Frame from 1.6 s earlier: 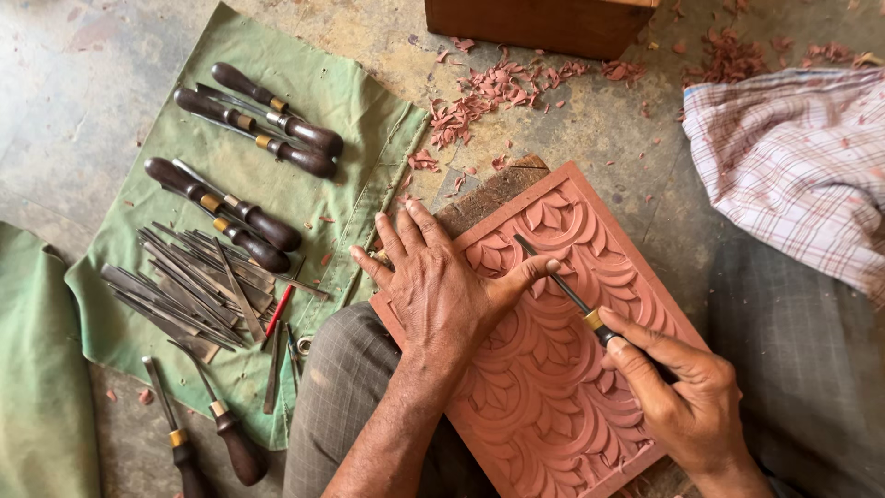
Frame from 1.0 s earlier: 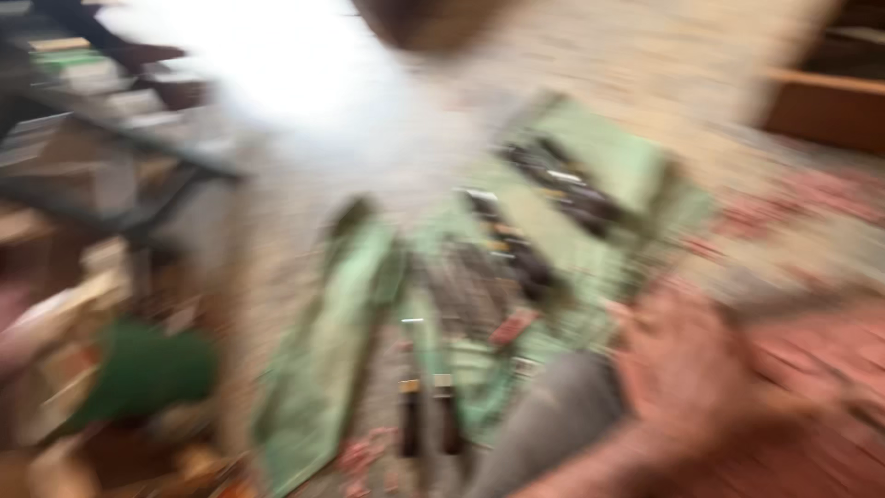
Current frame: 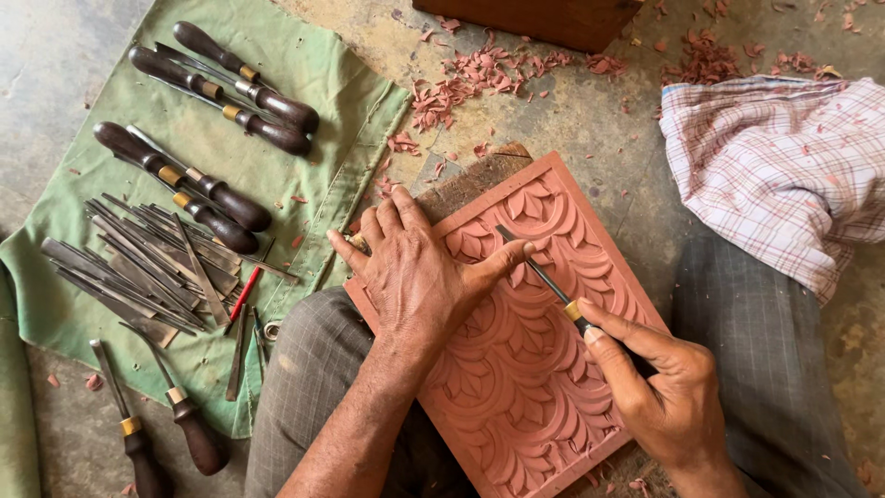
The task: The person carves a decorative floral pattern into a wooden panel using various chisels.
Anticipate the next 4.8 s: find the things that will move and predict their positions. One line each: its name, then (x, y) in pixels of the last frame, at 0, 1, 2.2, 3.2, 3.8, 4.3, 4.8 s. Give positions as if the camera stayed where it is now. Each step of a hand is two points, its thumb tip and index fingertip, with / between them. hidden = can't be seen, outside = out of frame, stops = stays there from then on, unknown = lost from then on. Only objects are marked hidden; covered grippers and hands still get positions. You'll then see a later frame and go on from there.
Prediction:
chisel with dark handle and brass ferrule: (575, 311) (570, 299) (574, 297) (563, 292) (565, 320) (559, 316) (555, 312)
left hand: (530, 256)/(389, 190) (529, 247)/(392, 187) (524, 246)/(394, 191) (516, 237)/(397, 190) (536, 255)/(394, 186) (531, 250)/(392, 185) (526, 246)/(392, 186)
right hand: (596, 337)/(589, 303) (590, 324)/(583, 293) (593, 321)/(587, 289) (578, 315)/(572, 285) (572, 348)/(577, 315) (565, 345)/(566, 315) (563, 338)/(562, 309)

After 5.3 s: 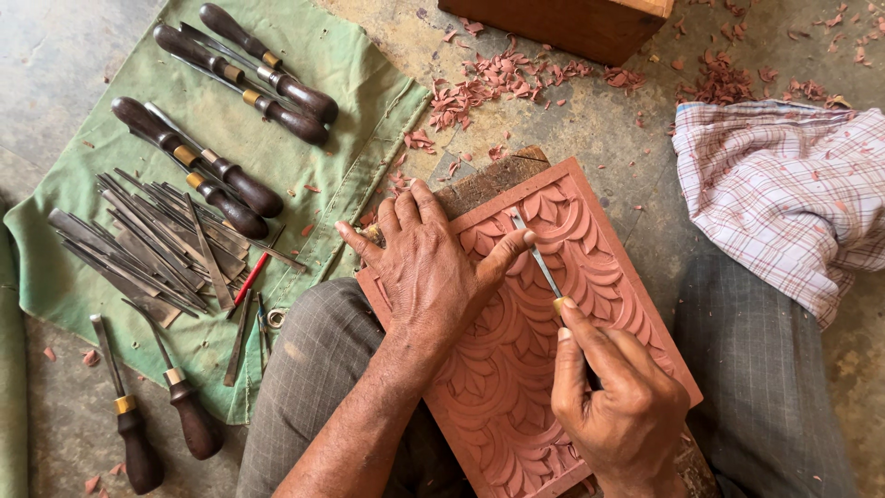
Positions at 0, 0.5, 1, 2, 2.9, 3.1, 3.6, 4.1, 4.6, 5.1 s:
chisel with dark handle and brass ferrule: (563, 306) (595, 307) (581, 322) (578, 305) (580, 304) (587, 307) (584, 302) (583, 292) (588, 318) (591, 306)
left hand: (532, 243)/(407, 180) (513, 235)/(417, 174) (553, 269)/(417, 181) (545, 255)/(420, 181) (544, 252)/(421, 180) (547, 256)/(423, 183) (542, 250)/(423, 179) (539, 246)/(423, 179) (525, 221)/(428, 178) (554, 260)/(425, 179)
right hand: (567, 333)/(568, 300) (607, 339)/(609, 303) (603, 351)/(600, 321) (598, 330)/(595, 297) (600, 330)/(599, 295) (609, 333)/(605, 301) (604, 328)/(600, 295) (600, 312)/(597, 282) (608, 346)/(607, 313) (617, 330)/(612, 301)

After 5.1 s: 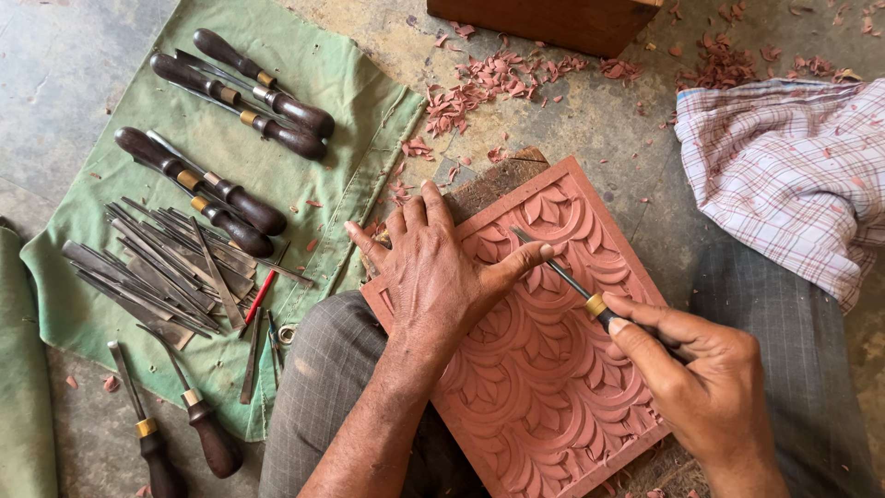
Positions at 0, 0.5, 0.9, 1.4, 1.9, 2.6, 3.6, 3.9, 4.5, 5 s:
chisel with dark handle and brass ferrule: (596, 306) (580, 295) (588, 299) (611, 282) (576, 321) (570, 325) (610, 306) (581, 325) (565, 312) (562, 308)
left hand: (553, 261)/(418, 189) (539, 247)/(418, 184) (543, 252)/(417, 183) (534, 260)/(423, 179) (547, 272)/(421, 183) (547, 273)/(419, 182) (517, 229)/(430, 190) (532, 256)/(422, 176) (544, 264)/(425, 181) (541, 258)/(424, 179)
right hand: (624, 330)/(618, 300) (601, 319)/(596, 285) (611, 320)/(606, 291) (628, 317)/(626, 277) (583, 354)/(585, 319) (577, 352)/(579, 320) (624, 341)/(628, 303) (592, 353)/(593, 317) (573, 340)/(575, 305) (572, 331)/(573, 298)

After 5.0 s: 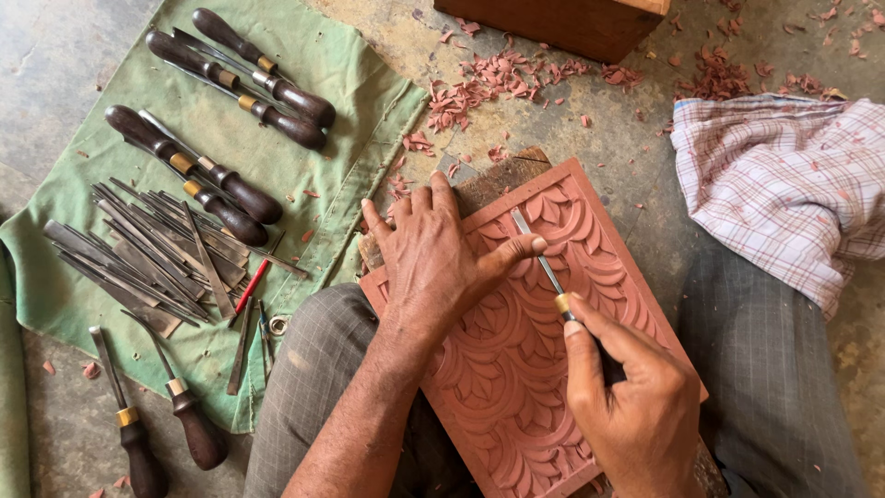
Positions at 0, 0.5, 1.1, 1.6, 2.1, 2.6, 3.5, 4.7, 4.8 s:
chisel with dark handle and brass ferrule: (564, 303) (586, 316) (593, 314) (587, 304) (588, 299) (600, 311) (566, 321) (580, 326) (584, 325)
left hand: (545, 253)/(429, 171) (550, 277)/(431, 170) (548, 265)/(434, 171) (548, 257)/(435, 172) (541, 252)/(435, 173) (545, 277)/(433, 169) (545, 264)/(433, 171) (547, 274)/(437, 171) (547, 272)/(437, 171)
right hand: (574, 326)/(575, 293) (604, 344)/(602, 307) (621, 334)/(609, 307) (614, 326)/(604, 293) (614, 322)/(606, 290) (617, 346)/(615, 310) (568, 348)/(571, 317) (603, 352)/(596, 319) (609, 352)/(602, 320)

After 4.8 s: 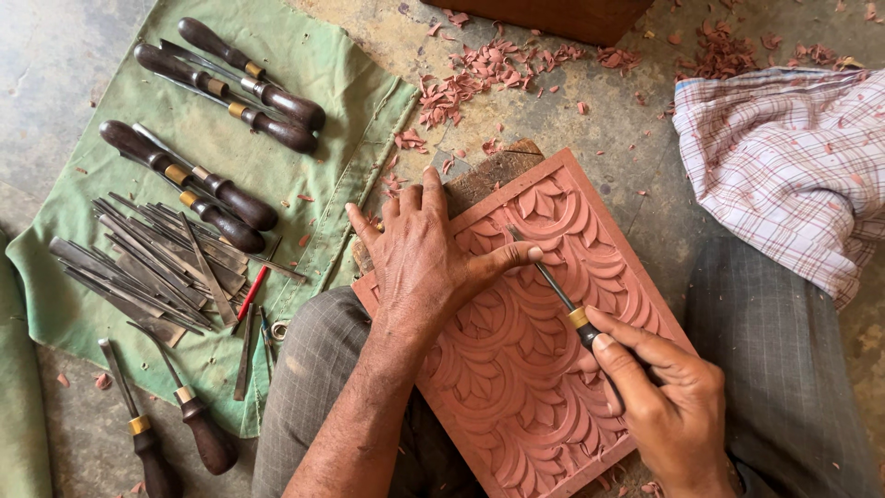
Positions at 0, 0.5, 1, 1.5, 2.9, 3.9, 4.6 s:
chisel with dark handle and brass ferrule: (578, 318) (585, 306) (584, 303) (638, 273) (570, 307) (590, 313) (688, 269)
left hand: (537, 265)/(421, 166) (536, 259)/(422, 170) (533, 252)/(424, 171) (535, 266)/(421, 168) (524, 267)/(434, 163) (524, 265)/(437, 158) (633, 298)/(601, 295)
right hand: (604, 345)/(596, 312) (613, 329)/(603, 297) (614, 325)/(604, 292) (653, 307)/(654, 273) (591, 337)/(588, 297) (609, 342)/(614, 305) (709, 312)/(711, 270)

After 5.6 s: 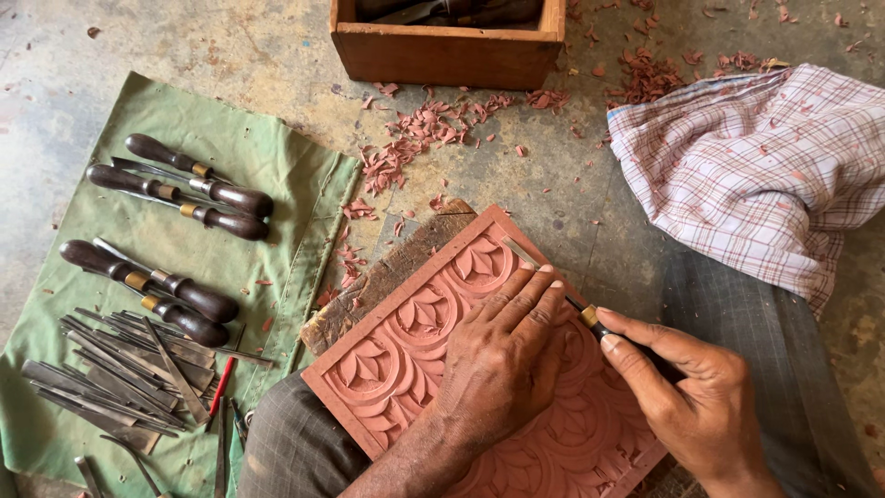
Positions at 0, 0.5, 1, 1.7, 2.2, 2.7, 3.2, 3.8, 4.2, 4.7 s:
chisel with dark handle and brass ferrule: (590, 317) (586, 306) (573, 294) (590, 313) (620, 281) (580, 338) (563, 336) (559, 331) (553, 321) (581, 323)
left hand: (559, 331)/(557, 282) (561, 324)/(554, 277) (544, 330)/(539, 269) (546, 320)/(539, 279) (539, 319)/(532, 268) (530, 305)/(510, 264) (524, 319)/(525, 270) (526, 318)/(522, 269) (523, 312)/(518, 264) (504, 310)/(510, 288)
right hand: (615, 344)/(608, 316) (609, 330)/(602, 302) (593, 316)/(586, 292) (616, 341)/(610, 315) (645, 317)/(645, 291) (589, 373)/(588, 346) (573, 377)/(569, 349) (565, 362)/(561, 341) (559, 351)/(553, 328) (604, 357)/(599, 327)

